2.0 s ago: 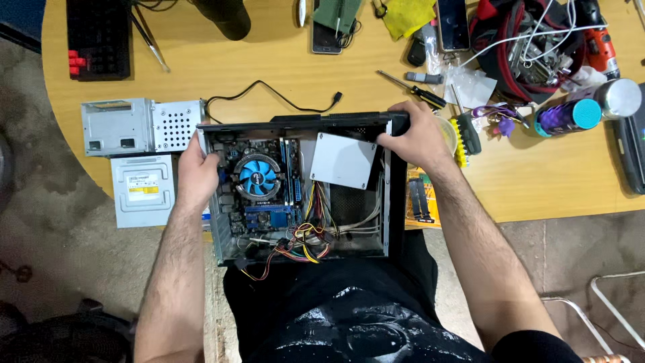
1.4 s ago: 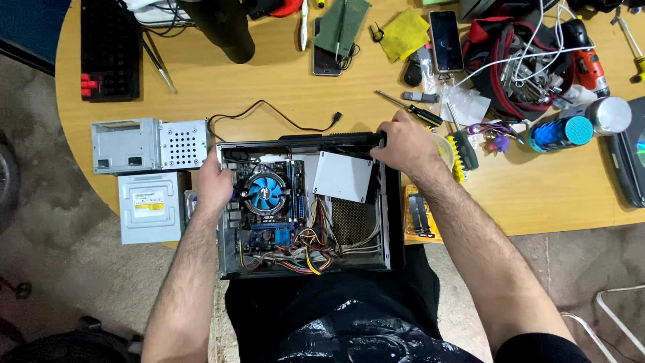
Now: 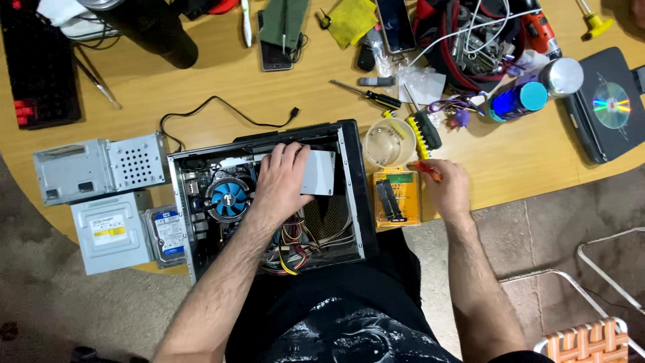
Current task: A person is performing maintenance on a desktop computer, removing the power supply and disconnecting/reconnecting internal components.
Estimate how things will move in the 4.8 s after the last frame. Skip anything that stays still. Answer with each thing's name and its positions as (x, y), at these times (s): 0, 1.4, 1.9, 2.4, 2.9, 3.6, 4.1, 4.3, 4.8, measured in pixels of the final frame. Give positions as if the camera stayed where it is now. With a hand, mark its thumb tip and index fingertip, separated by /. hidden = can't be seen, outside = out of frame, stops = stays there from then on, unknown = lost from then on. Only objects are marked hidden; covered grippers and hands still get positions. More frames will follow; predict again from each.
grey power supply with cables: (305, 172) (306, 174) (305, 171) (304, 172) (305, 173) (304, 184) (309, 186) (321, 191) (362, 172)
small red screwdriver: (427, 169) (399, 188) stops
left hand: (308, 199)/(307, 148) (299, 196)/(311, 150) (308, 188)/(309, 149) (315, 141)/(321, 142) (319, 139)/(325, 152) (317, 146)/(333, 146) (276, 198)/(264, 169) (299, 228)/(278, 193) (301, 286)/(316, 236)
right hand: (422, 176)/(423, 162) (315, 229)/(337, 187) (315, 170)/(339, 176) (307, 173)/(343, 175) (321, 160)/(348, 170) (312, 178)/(341, 177) (324, 205)/(347, 167) (344, 206)/(359, 170) (422, 181)/(376, 156)

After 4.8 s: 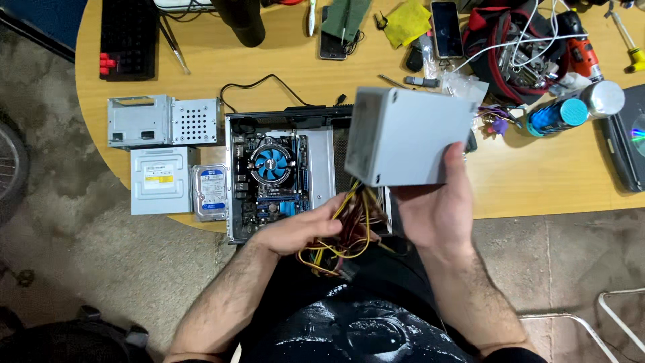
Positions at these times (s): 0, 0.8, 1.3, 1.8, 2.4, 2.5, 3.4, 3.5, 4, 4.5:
grey power supply with cables: (408, 137) (494, 119) (493, 155) (505, 167) (496, 172) (499, 170) (509, 170) (513, 169) (546, 160) (517, 148)
left hand: (342, 222)/(351, 198) (349, 255)/(333, 238) (313, 235)/(296, 227) (322, 240)/(315, 219) (323, 226)/(321, 217) (321, 228)/(323, 227) (333, 250)/(324, 212) (333, 247)/(314, 204) (339, 251)/(290, 207) (365, 299)/(399, 274)
right hand: (467, 145)/(423, 124) (548, 161)/(501, 118) (541, 187)/(502, 128) (549, 202)/(512, 156) (542, 212)/(498, 151) (543, 212)/(498, 148) (539, 222)/(516, 151) (543, 223)/(517, 145) (595, 229)/(556, 142) (581, 222)/(525, 118)

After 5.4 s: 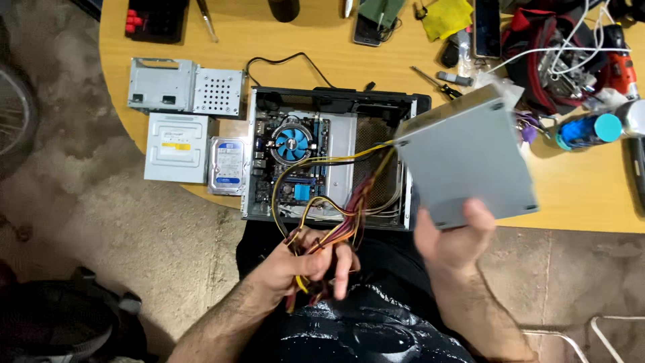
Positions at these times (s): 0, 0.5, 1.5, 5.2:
grey power supply with cables: (467, 158) (351, 187) (185, 140) (180, 146)
left hand: (321, 266)/(312, 279) (295, 217)/(307, 191) (168, 149)/(170, 144) (307, 206)/(309, 205)
right hand: (470, 204)/(470, 171) (350, 230)/(369, 193) (147, 148)/(192, 121) outside

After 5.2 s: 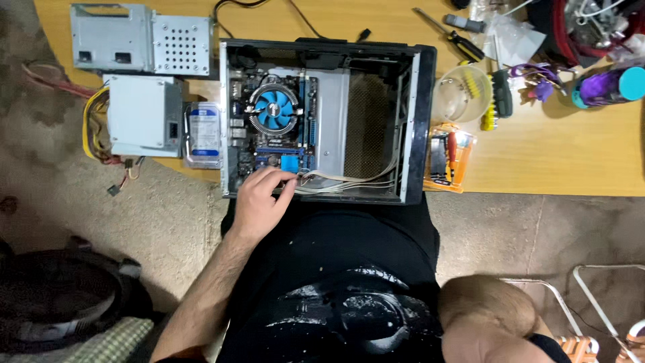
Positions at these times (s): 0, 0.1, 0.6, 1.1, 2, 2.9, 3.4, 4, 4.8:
grey front-panel wire bundle: (343, 183) (335, 183) (316, 183) stops
left hand: (293, 181)/(296, 179) (289, 180)/(291, 178) (285, 184)/(284, 179) (300, 195)/(303, 170) (302, 207)/(291, 186) (303, 200)/(295, 189) (298, 200)/(293, 190) stops
right hand: (506, 348)/outside (492, 328)/(496, 347) (333, 177)/(324, 176) (316, 180)/(307, 181) (299, 180)/(313, 179) (313, 178)/(314, 175) stops

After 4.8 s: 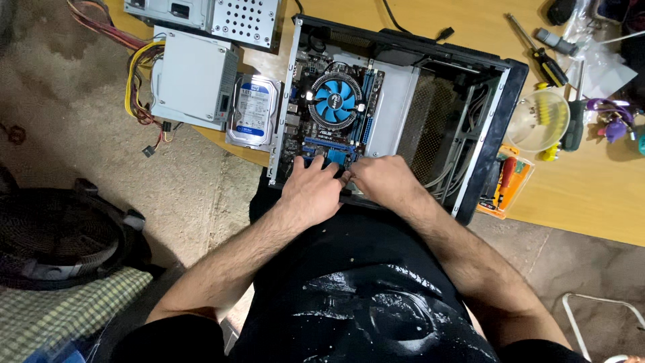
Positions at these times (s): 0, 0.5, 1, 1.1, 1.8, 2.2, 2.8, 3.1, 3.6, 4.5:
grey front-panel wire bundle: (355, 184) (368, 186) (360, 172) (360, 172) (358, 169) (357, 169) (357, 169) (356, 169) (358, 169) (362, 175)
right hand: (357, 180)/(361, 177) (379, 186)/(386, 180) (362, 179)/(361, 175) (360, 176)/(360, 173) (359, 179)/(359, 175) (358, 176)/(357, 173) (359, 178)/(359, 174) (359, 177)/(359, 174) (357, 185)/(361, 179) (372, 182)/(374, 176)

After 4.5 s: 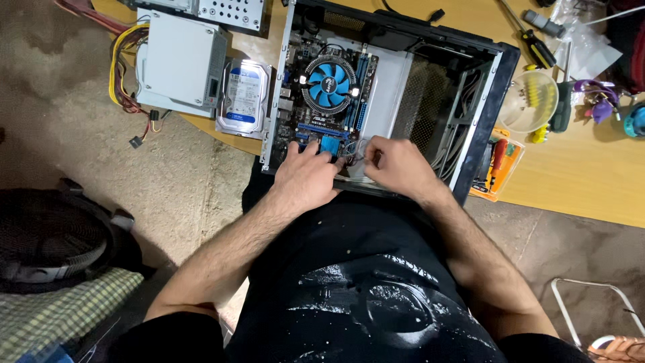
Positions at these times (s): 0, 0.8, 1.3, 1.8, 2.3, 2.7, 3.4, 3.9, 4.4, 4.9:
grey front-panel wire bundle: (357, 160) (348, 155) (352, 156) (348, 153) (347, 153) (347, 151) (346, 152) (345, 154) (351, 156) (345, 152)
left hand: (338, 190)/(339, 165) (336, 192)/(330, 174) (336, 190)/(330, 173) (336, 190)/(329, 174) (337, 191)/(329, 174) (337, 192)/(329, 175) (337, 191)/(331, 173) (337, 191)/(328, 175) (341, 192)/(335, 168) (339, 191)/(333, 172)
right hand: (367, 167)/(368, 162) (350, 165)/(350, 160) (356, 172)/(354, 163) (351, 162)/(353, 161) (353, 164)/(352, 159) (349, 163)/(348, 160) (345, 163)/(356, 162) (348, 162)/(353, 157) (360, 170)/(353, 160) (343, 167)/(352, 164)

